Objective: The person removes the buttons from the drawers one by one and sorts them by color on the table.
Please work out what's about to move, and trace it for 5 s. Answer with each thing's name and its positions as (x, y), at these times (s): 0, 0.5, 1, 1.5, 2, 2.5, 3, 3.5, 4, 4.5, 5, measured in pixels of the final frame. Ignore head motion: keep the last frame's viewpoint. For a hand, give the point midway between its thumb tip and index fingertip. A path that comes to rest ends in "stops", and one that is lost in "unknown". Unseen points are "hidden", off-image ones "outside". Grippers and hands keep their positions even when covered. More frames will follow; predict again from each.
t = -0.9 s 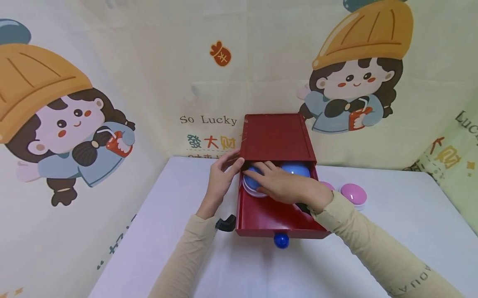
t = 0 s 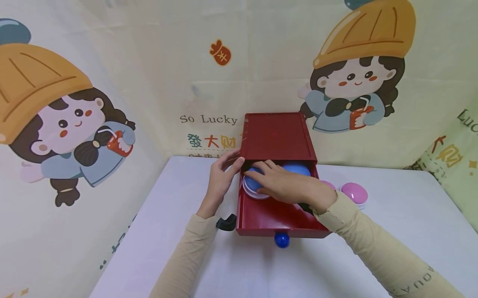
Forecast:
blue button with white base: (258, 182) (257, 182) (258, 182) (258, 182) (261, 182) (267, 184) (272, 182) (280, 180) (289, 181) (297, 182) (305, 182)
right hand: (251, 188) (251, 188) (253, 187) (254, 186) (255, 187) (260, 190) (265, 188) (276, 188) (286, 189) (293, 191) (301, 190)

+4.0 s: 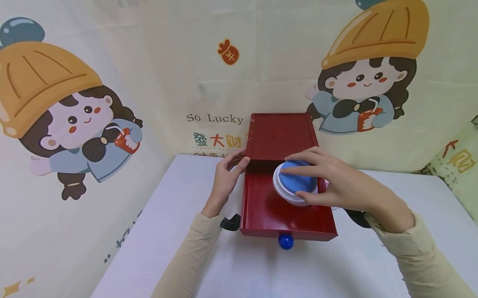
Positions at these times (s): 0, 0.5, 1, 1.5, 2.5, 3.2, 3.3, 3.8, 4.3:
blue button with white base: (295, 182) (304, 183) (311, 184) (323, 185) (340, 189) (347, 191) (349, 192) (354, 192) (357, 196)
right hand: (292, 190) (300, 192) (307, 191) (320, 194) (339, 194) (347, 196) (348, 196) (352, 196) (356, 200)

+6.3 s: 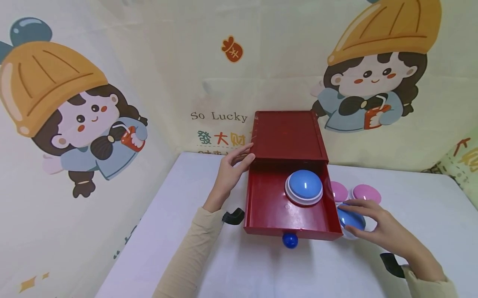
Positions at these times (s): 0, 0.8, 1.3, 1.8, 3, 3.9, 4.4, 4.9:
right hand: (345, 223) (341, 226) (339, 225) (337, 225) (339, 221) (343, 213) (346, 207) (344, 200)

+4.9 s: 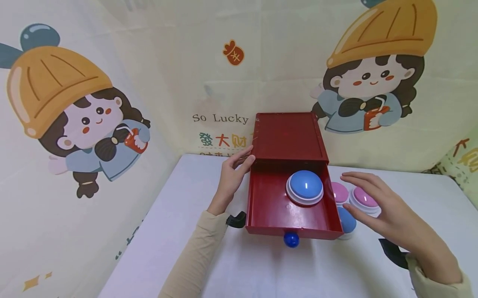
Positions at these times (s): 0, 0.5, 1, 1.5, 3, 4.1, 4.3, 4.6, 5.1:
right hand: (344, 199) (335, 192) (323, 190) (314, 187) (299, 188) (297, 193) stops

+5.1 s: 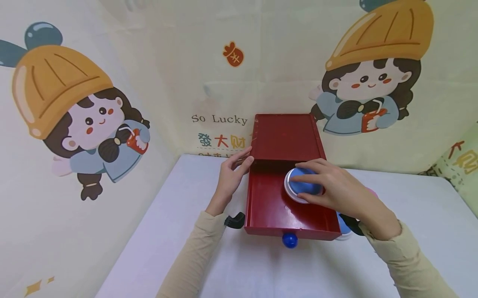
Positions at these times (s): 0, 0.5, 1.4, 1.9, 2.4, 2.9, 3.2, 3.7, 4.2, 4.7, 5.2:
blue button with white base: (304, 185) (308, 183) (318, 180) (328, 181) (338, 183) (350, 187) (357, 189) (363, 192) (370, 195) (376, 200) (378, 205)
right hand: (297, 193) (303, 194) (314, 192) (324, 193) (334, 194) (346, 195) (352, 195) (358, 200) (365, 203) (370, 206) (371, 208)

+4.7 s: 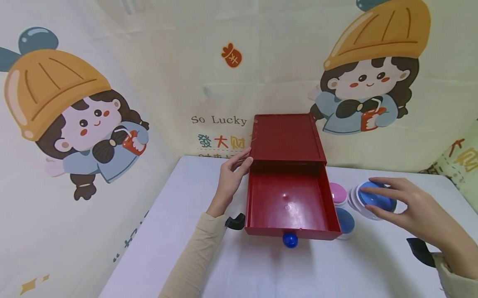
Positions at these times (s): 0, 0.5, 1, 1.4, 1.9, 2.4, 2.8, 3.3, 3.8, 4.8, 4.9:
blue button with white base: (376, 199) (378, 204) (381, 210) (383, 214) (381, 220) (377, 225) stops
right hand: (370, 206) (371, 208) (376, 212) (377, 216) (376, 221) (372, 226) (371, 226) (368, 228) (368, 228) (371, 220) (372, 219)

